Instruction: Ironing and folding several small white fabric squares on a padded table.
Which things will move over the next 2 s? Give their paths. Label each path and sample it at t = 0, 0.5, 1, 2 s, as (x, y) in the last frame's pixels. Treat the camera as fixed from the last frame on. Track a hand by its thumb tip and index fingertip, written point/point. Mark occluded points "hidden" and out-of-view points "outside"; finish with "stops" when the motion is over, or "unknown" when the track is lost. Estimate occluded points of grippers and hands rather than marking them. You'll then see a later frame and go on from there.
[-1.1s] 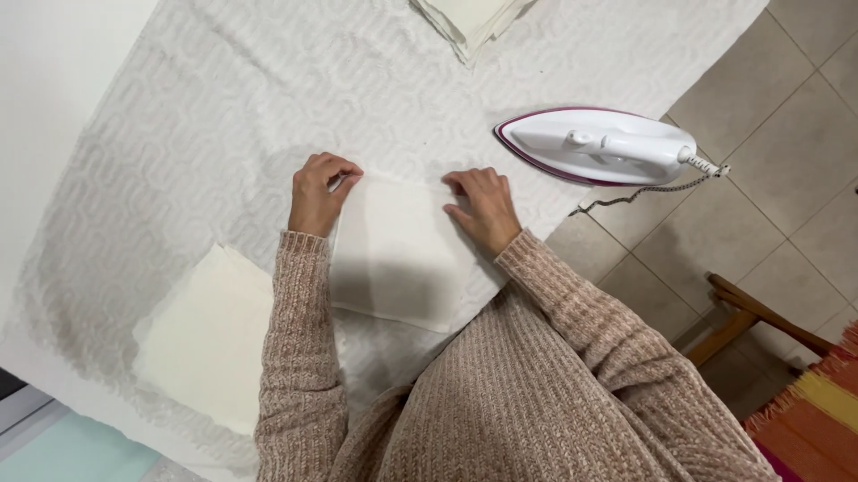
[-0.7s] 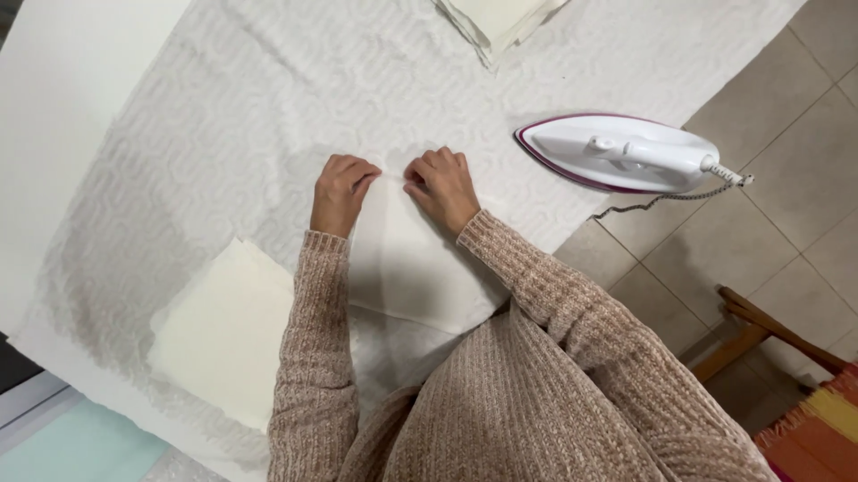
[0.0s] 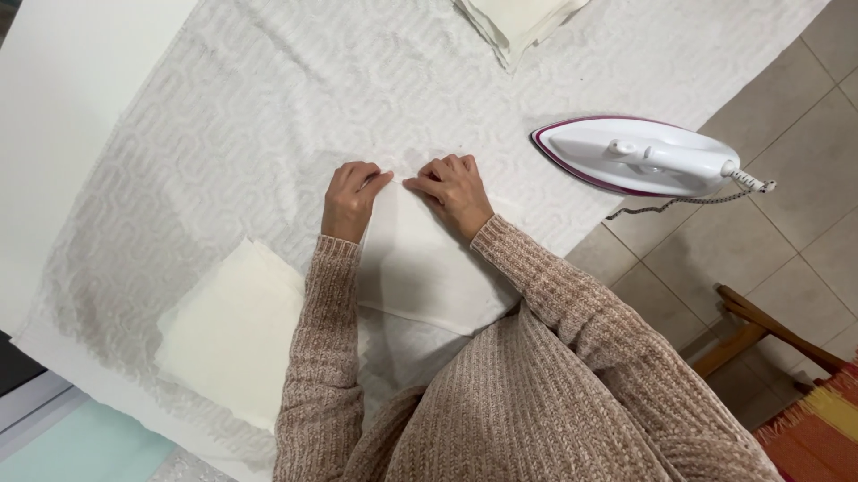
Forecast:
left hand: (385, 174)/(388, 175) (402, 201)/(405, 182) (422, 211)/(417, 183) (440, 228)/(441, 188)
right hand: (415, 187)/(410, 185) (420, 184)/(409, 183) (444, 194)/(441, 191) (457, 200)/(452, 198)

